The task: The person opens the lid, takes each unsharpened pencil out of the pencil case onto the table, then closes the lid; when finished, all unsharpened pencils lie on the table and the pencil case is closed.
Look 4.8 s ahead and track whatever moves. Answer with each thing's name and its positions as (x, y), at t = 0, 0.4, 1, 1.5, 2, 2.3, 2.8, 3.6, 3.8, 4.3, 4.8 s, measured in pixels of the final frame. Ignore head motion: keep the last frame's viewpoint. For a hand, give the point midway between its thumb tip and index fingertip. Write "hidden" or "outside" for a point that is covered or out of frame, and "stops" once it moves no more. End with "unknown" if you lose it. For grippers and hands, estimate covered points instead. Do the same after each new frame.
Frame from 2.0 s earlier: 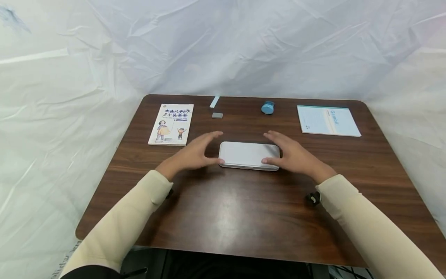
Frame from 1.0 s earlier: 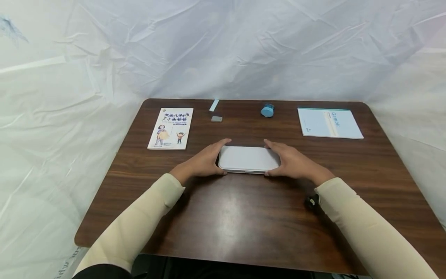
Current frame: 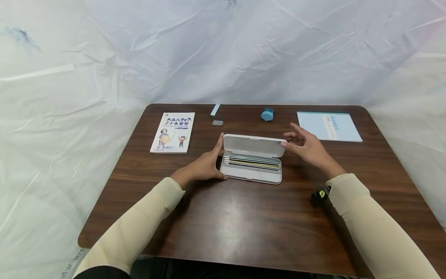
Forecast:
left hand: (227, 155) (228, 155) (228, 155) (226, 157) (228, 164) stops
right hand: (288, 132) (287, 127) (273, 148) (269, 145) (271, 151) (271, 155) (271, 157) stops

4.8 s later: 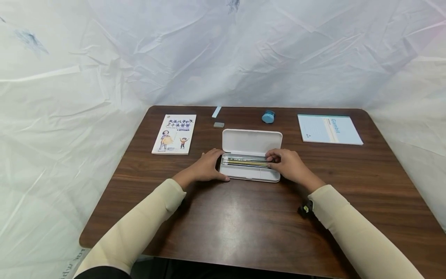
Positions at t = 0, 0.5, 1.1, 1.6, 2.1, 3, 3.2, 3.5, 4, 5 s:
black pencil with white eraser: (247, 160) (261, 153) (313, 167) (317, 169) (327, 174) stops
yellow pencil: (249, 164) (249, 164) (249, 164) (249, 164) (249, 164) (249, 164) (250, 162) (266, 157) (310, 162) (319, 167)
right hand: (270, 162) (282, 154) (333, 167) (333, 169) (293, 159) (271, 163) (272, 161) (290, 157) (335, 163) (333, 163)

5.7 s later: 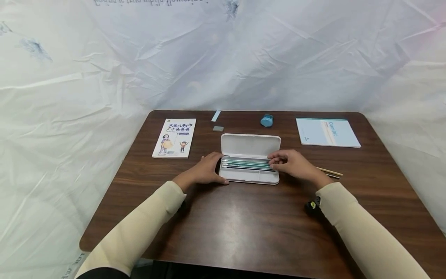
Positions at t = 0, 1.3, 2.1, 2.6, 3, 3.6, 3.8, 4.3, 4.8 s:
green striped pencil: hidden (249, 164) (268, 157) (309, 173) (316, 179) (342, 189) stops
right hand: (271, 163) (268, 166) (292, 160) (333, 178) (340, 184) (331, 176) (309, 169) (268, 165) (267, 167)

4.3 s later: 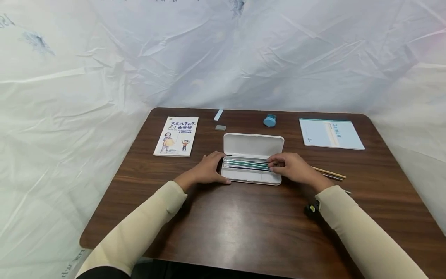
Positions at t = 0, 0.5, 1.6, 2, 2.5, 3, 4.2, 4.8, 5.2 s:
green striped pencil: hidden hidden (250, 164) (251, 165) (251, 165) (251, 165) (294, 160) (324, 175) (342, 179)
right hand: (271, 166) (270, 168) (270, 168) (270, 169) (271, 166) (270, 168) (315, 164) (341, 180) (339, 178)

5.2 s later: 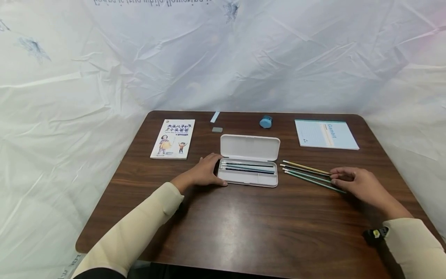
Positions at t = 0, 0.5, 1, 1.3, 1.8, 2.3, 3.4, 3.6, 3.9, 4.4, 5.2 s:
green striped pencil: (247, 167) (247, 167) (247, 167) (248, 168) (248, 168) (247, 167) (289, 165) (307, 175) (318, 184) (334, 194) (334, 194)
right hand: (334, 178) (277, 168) (268, 169) (267, 170) (267, 169) (267, 170) (309, 170) (326, 182) (332, 189) (329, 186) (267, 169)

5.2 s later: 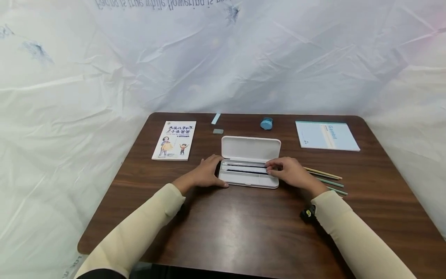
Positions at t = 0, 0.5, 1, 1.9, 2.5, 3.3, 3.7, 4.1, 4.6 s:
dark blue pencil: (248, 172) (248, 171) (248, 170) (285, 162) (318, 178) (331, 184) stops
right hand: (268, 170) (267, 170) (266, 170) (305, 167) (338, 181) (305, 168) (270, 166) (269, 168) (266, 170)

